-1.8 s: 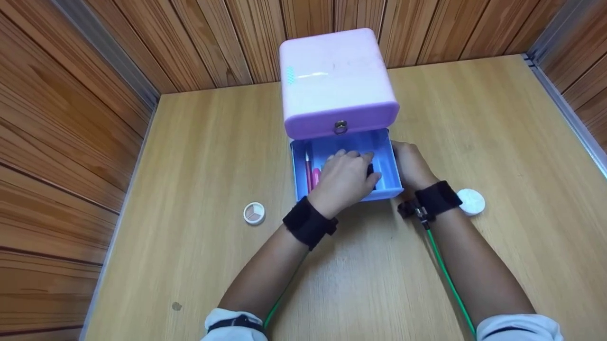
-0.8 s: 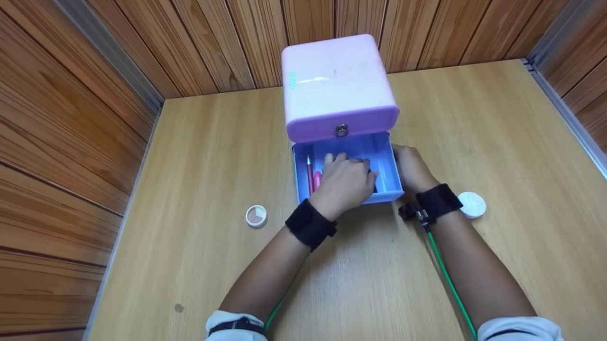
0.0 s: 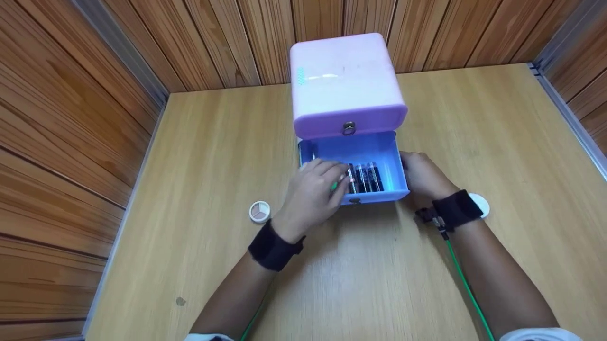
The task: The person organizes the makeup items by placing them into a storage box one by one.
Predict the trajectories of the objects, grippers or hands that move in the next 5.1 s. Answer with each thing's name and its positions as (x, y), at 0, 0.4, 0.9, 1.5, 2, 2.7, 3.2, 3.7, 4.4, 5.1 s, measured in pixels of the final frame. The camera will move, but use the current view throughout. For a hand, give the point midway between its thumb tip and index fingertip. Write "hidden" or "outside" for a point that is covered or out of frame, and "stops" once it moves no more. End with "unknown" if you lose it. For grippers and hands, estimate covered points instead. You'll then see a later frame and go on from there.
blue drawer: (353, 172) (353, 172) (352, 172) (353, 171) (350, 166) (348, 158) (347, 153) (347, 147) stops
left hand: (354, 174) (310, 180) (305, 205) (309, 206) (306, 194) (305, 178) (305, 168) (304, 159) (305, 154) (303, 143)
right hand: (393, 164) (406, 175) (410, 205) (407, 201) (405, 192) (402, 178) (399, 165) (397, 153) (396, 151) (350, 171)

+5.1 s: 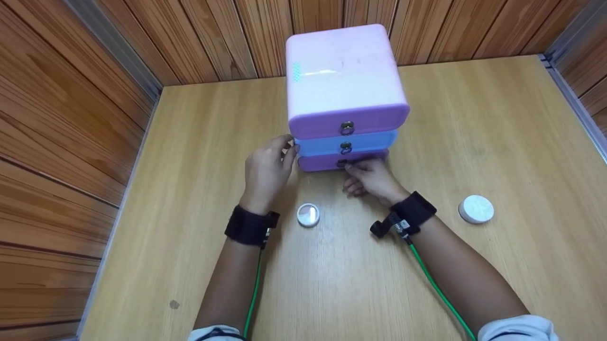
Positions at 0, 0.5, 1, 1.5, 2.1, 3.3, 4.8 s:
purple drawer: (342, 162) (343, 162) (343, 168) (345, 175) (346, 185) stops
round white jar: (476, 209) (476, 209) (476, 209) (476, 209) (476, 209) (476, 209) (440, 188)
right hand: (348, 171) (347, 171) (347, 183) (351, 200) (355, 223) (380, 233) (439, 185)

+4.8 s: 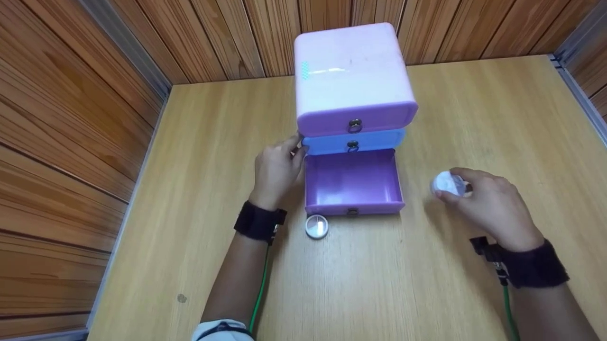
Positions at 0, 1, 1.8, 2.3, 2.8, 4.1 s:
round white jar: (448, 186) (334, 188) (325, 196) stops
right hand: (446, 183) (333, 187) (323, 193) (326, 185) (324, 215) (312, 234)

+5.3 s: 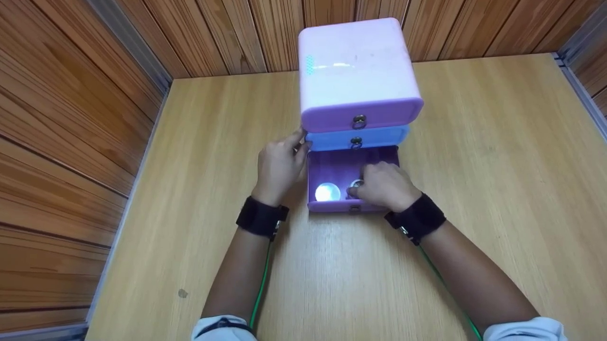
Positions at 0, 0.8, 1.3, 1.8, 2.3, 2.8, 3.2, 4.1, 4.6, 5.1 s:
round concealer compact: hidden hidden hidden hidden hidden (266, 208) (268, 207) (341, 177) (397, 175) (397, 181)
left hand: (313, 136) (313, 137) (313, 137) (313, 137) (312, 138) (281, 153) (280, 198) (347, 175) (400, 178) (397, 189)
right hand: (361, 192) (361, 198) (370, 171) (435, 109) (405, 122) (407, 122) (407, 123) (406, 122) (407, 134) (407, 132)

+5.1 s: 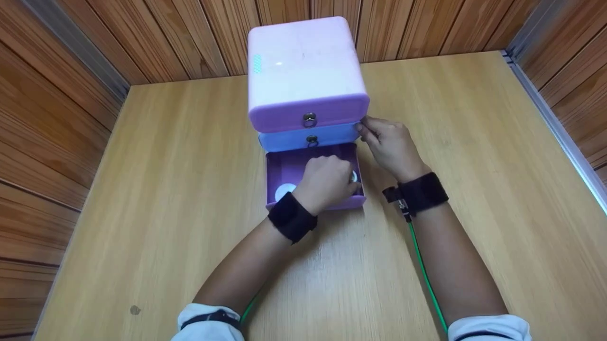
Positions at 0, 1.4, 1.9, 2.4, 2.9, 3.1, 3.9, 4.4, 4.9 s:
round concealer compact: (352, 177) (351, 187) (347, 190) (342, 191) stops
left hand: (354, 186) (353, 192) (351, 186) (325, 180) (318, 197) (321, 186) (256, 202) (270, 220) (270, 214)
right hand: (360, 129) (359, 128) (359, 126) (359, 126) (359, 124) (358, 125) (374, 172) (367, 213) (366, 208)

